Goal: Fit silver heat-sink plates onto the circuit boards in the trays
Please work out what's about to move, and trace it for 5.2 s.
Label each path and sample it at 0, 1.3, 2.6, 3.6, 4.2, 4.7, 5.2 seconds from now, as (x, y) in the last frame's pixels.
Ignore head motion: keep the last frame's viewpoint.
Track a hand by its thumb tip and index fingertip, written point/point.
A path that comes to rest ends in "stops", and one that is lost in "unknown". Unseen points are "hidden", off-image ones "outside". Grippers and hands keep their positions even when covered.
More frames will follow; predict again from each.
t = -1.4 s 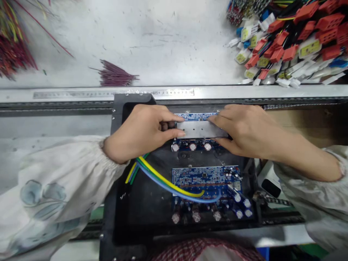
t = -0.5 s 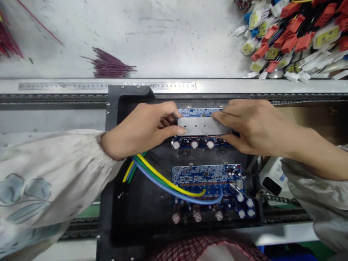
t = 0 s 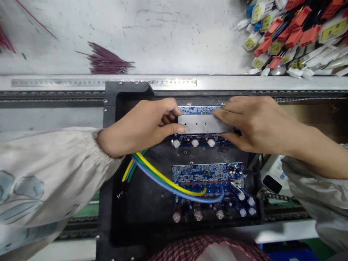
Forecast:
silver heat-sink plate: (205, 124) (206, 123) (205, 124) (206, 124) (203, 123) (190, 121) (184, 120)
left hand: (187, 128)/(178, 122) (186, 129)/(182, 120) (186, 127)/(180, 121) (189, 128)/(181, 120) (186, 127)/(181, 120) (187, 124)/(177, 118) (178, 122)/(169, 116)
right hand: (224, 131)/(216, 122) (219, 131)/(214, 116) (221, 131)/(212, 115) (269, 143)/(265, 120) (260, 165)/(258, 171) (249, 148)/(254, 155) (226, 138)/(218, 136)

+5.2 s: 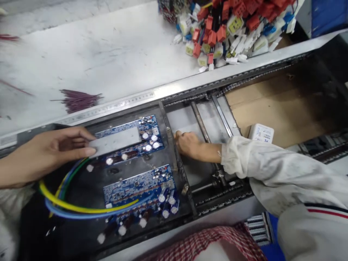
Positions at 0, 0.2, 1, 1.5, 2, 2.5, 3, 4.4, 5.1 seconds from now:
black tweezers: hidden hidden (156, 141) (154, 140) (153, 138) (159, 135) (152, 136) (148, 141) (146, 142)
left hand: (100, 147)/(93, 143) (102, 149)/(98, 144) (94, 152)/(121, 145) (82, 153)/(122, 142) (83, 155)/(123, 143) (87, 156)/(123, 143) (81, 156)/(122, 144) (96, 150)/(112, 138) (95, 149)/(113, 139)
right hand: (179, 142)/(176, 141) (189, 145)/(189, 144) (162, 141)/(161, 141) (153, 144)/(164, 140) (151, 138)/(166, 139) (159, 134)/(171, 134) (156, 134)/(162, 134) (148, 141)/(144, 136) (146, 139)/(141, 140)

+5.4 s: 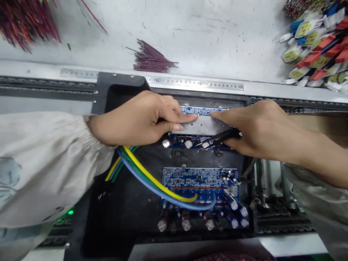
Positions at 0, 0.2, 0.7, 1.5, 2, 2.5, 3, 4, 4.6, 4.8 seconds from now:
black tweezers: (223, 136) (224, 142) (225, 139) (225, 143) (225, 141) (228, 140) (246, 119) (216, 123) (213, 127) (214, 128)
left hand: (185, 125)/(190, 129) (180, 124)/(193, 126) (183, 126)/(199, 119) (182, 127)/(197, 123) (181, 126)/(197, 123) (179, 123)/(198, 122) (186, 127)/(199, 122) (200, 125)/(191, 122) (202, 125)/(203, 123) (200, 125)/(204, 123)
right hand: (230, 134)/(218, 128) (234, 134)/(217, 129) (231, 131)/(214, 119) (234, 132)/(211, 120) (231, 132)/(213, 118) (232, 132)/(210, 119) (233, 125)/(224, 111) (216, 135)/(214, 119) (216, 138)/(210, 124) (215, 138)/(213, 126)

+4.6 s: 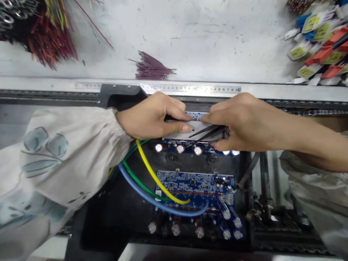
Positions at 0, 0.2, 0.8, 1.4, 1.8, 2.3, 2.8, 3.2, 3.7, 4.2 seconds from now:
silver heat-sink plate: (194, 130) (194, 131) (176, 133) hidden hidden outside (0, 152) outside (49, 135) (87, 34)
black tweezers: (209, 132) (209, 132) (197, 132) (219, 143) (217, 137) (186, 129) (154, 123) (131, 121) (131, 121) (170, 44)
left hand: (193, 130)/(196, 128) (192, 131)/(197, 128) (177, 129)/(182, 129) (133, 126)/(139, 118) (132, 128)/(140, 117) (136, 127)/(139, 120) (101, 136)/(111, 122) (99, 134)/(113, 129) (100, 134)/(106, 136) (101, 132)/(103, 137)
right hand: (211, 143)/(206, 129) (210, 143)/(209, 131) (199, 139)/(193, 128) (209, 147)/(217, 133) (211, 142)/(222, 135) (174, 143)/(179, 121) (151, 144)/(151, 119) (126, 139)/(136, 118) (135, 138)/(134, 122) (169, 59)/(178, 61)

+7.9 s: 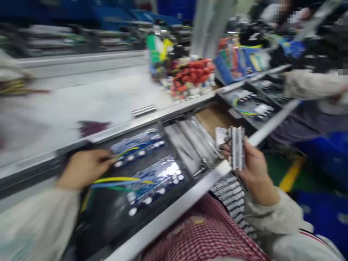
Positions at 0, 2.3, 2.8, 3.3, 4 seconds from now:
silver heat-sink plate: (237, 149) (154, 136) (161, 130) stops
right hand: (242, 138)/(230, 137) (162, 138)/(152, 133) (179, 126)/(168, 122) (175, 127)/(166, 126) (168, 131)/(159, 127)

